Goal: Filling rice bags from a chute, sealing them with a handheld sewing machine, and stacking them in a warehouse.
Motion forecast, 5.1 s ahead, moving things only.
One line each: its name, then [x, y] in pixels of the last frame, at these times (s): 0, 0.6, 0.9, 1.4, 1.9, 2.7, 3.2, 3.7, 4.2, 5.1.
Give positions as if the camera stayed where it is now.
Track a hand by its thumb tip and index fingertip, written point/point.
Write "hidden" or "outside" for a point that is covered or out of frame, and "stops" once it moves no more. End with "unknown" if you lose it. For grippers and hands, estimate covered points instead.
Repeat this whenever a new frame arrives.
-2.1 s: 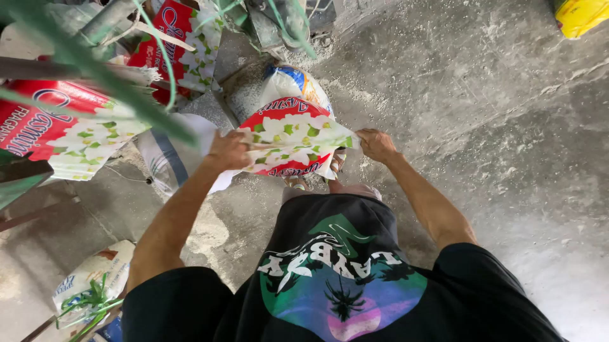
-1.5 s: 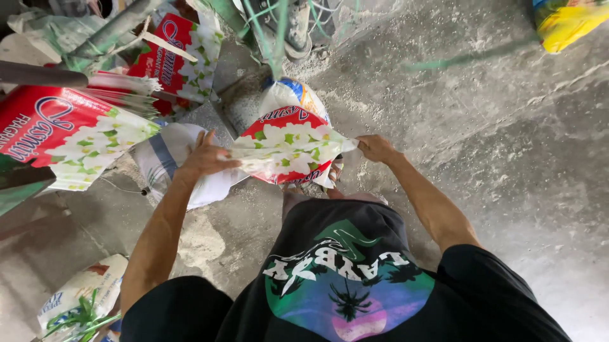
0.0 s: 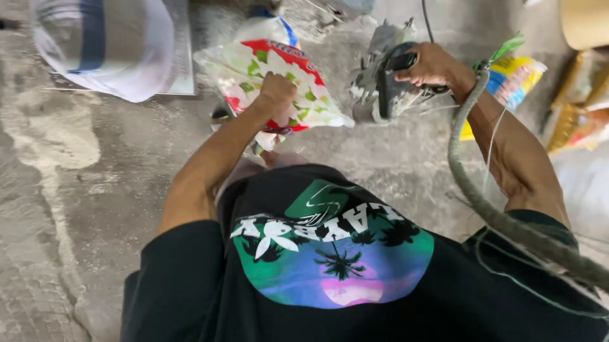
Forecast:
filled red jasmine rice bag: [269, 85] [243, 87] [247, 89] [247, 92] [249, 88] [271, 93] [286, 97] [288, 104] [280, 110] [296, 118]
handheld bag sewing machine: [390, 78] [350, 139] [345, 137] [341, 134] [342, 134] [350, 132] [349, 127] [341, 125] [328, 126] [301, 98]
left hand: [288, 99]/[288, 99] [310, 107]/[311, 106] [313, 110]/[314, 110] [312, 110]/[313, 112] [308, 110]/[309, 113] [280, 99]/[282, 99] [269, 90]/[269, 90] [264, 85]/[267, 83] [264, 85]/[264, 83] [300, 118]/[293, 97]
right hand: [398, 78]/[405, 69] [376, 169]/[382, 153] [368, 168]/[375, 153] [357, 164]/[367, 153] [348, 160]/[354, 143] [359, 153]/[368, 139] [357, 149]/[362, 130] [348, 147]/[356, 132] [337, 148]/[344, 129] [319, 51]/[325, 68]

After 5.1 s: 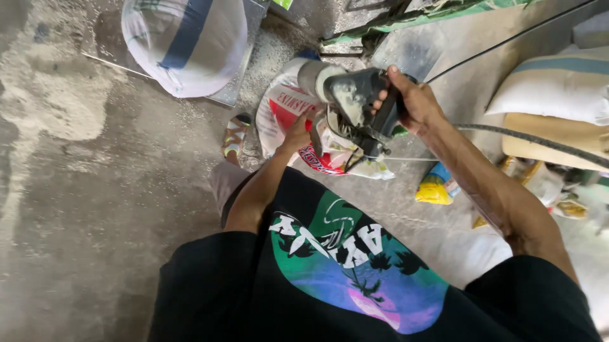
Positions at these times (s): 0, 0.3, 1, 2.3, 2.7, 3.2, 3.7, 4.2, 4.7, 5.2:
filled red jasmine rice bag: [306, 128] [304, 130] [293, 132] [287, 174] [300, 160] [292, 152] [274, 136] [283, 107] [298, 94] [301, 175]
handheld bag sewing machine: [360, 105] [360, 81] [378, 121] [369, 73] [389, 65] stops
left hand: [311, 130]/[310, 108] [318, 114]/[310, 97] [259, 80]/[261, 93] [249, 184]/[248, 181] [276, 152]/[281, 138] [261, 104]/[245, 98] [249, 116]/[237, 94] [263, 80]/[218, 71] [269, 67]/[254, 74] [288, 141]/[277, 153]
right hand: [391, 68]/[384, 86] [411, 49]/[403, 63] [430, 85]/[427, 99] [374, 84]/[387, 66] [355, 90]/[371, 65] [339, 169]/[337, 176] [291, 149]/[303, 154] [293, 119]/[295, 128] [298, 114]/[294, 117] [281, 210]/[274, 208]

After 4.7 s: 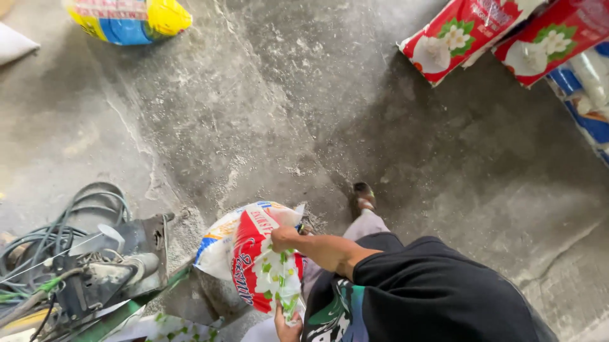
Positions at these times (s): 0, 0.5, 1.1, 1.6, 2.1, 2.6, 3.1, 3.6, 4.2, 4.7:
filled red jasmine rice bag: [268, 264] [316, 220] [365, 149] [451, 91] [491, 73] [507, 53] [529, 32] [529, 32] [529, 32] hidden
left hand: [275, 295]/[288, 299] [304, 252]/[317, 249] [339, 161]/[346, 167] [431, 86]/[433, 92] [474, 65]/[474, 69] [489, 41]/[489, 47] [510, 5]/[507, 16] [455, 79]/[446, 88] [505, 80]/[505, 85] [470, 106]/[473, 107]
right hand: [278, 249]/[281, 244] [352, 209]/[353, 207] [402, 165]/[396, 165] [462, 124]/[459, 125] [496, 110]/[492, 113] [527, 70]/[521, 75] outside/[600, 31] [546, 83]/[543, 90] [546, 5]/[547, 5] [456, 13]/[454, 11]

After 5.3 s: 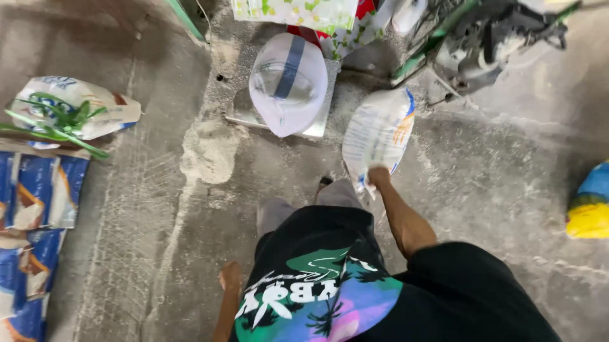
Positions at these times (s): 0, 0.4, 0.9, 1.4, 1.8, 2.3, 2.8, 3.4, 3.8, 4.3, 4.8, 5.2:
empty red jasmine rice bag: [295, 11] [295, 11] [340, 71] [352, 91] [363, 85] [467, 91] [480, 98] [478, 88] [458, 89] [487, 84] [505, 87] [499, 93]
left hand: [239, 261]/[242, 261] [255, 237]/[260, 243] [342, 115]/[347, 84] [333, 100]/[334, 96] [338, 107]/[343, 86] [367, 106]/[381, 80] [361, 99]/[379, 82] [367, 92]/[384, 82] [361, 94]/[375, 88] [373, 95]/[390, 85] [369, 57]/[386, 36] [357, 51]/[369, 30]
right hand: [372, 182]/[374, 182] [412, 59]/[405, 68] [403, 89]/[402, 97] [342, 127]/[343, 117] [376, 90]/[368, 85] [407, 98]/[384, 75] [387, 107]/[386, 95] [390, 102]/[387, 98] [390, 100]/[386, 96] [393, 100]/[388, 93] [397, 100]/[393, 95] [398, 103]/[394, 99]

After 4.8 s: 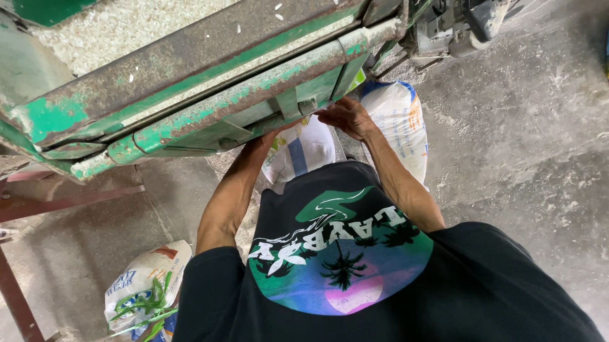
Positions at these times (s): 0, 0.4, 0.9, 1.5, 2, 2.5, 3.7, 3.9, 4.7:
empty red jasmine rice bag: [356, 82] [357, 82] [354, 87] [313, 134] [271, 150] [263, 167] [273, 172] [271, 172] [273, 166]
left hand: [279, 96]/[278, 72] [266, 100]/[263, 78] [321, 110]/[318, 95] [325, 167]/[323, 167] [295, 168]/[291, 169] [302, 183]/[311, 178] [323, 185]/[329, 174] [326, 188]/[329, 172] [324, 181]/[328, 173]
right hand: [333, 106]/[329, 103] [337, 106]/[333, 104] [334, 109]/[332, 108] [334, 157]/[333, 132] [305, 148]/[306, 139] [313, 169]/[313, 166] [332, 178]/[337, 172] stops

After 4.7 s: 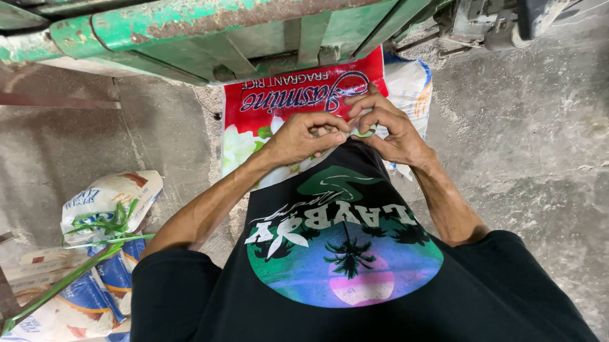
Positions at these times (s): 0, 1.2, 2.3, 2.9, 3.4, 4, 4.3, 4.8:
empty red jasmine rice bag: [293, 106] [294, 105] [335, 102] [324, 111] [334, 101] [339, 98] [334, 99] [342, 125]
left hand: [342, 139]/[346, 134] [339, 143]/[340, 136] [365, 130]/[368, 129] [376, 124]/[378, 117] [380, 116]/[391, 100] [388, 131]/[398, 104] [385, 135]/[400, 103] [381, 152]/[391, 152]
right hand: [354, 140]/[365, 133] [351, 141]/[361, 134] [377, 150]/[390, 131] [378, 150]/[374, 154] [385, 134]/[377, 124] [394, 126]/[386, 120] [392, 119]/[386, 121] [385, 137]/[406, 114]

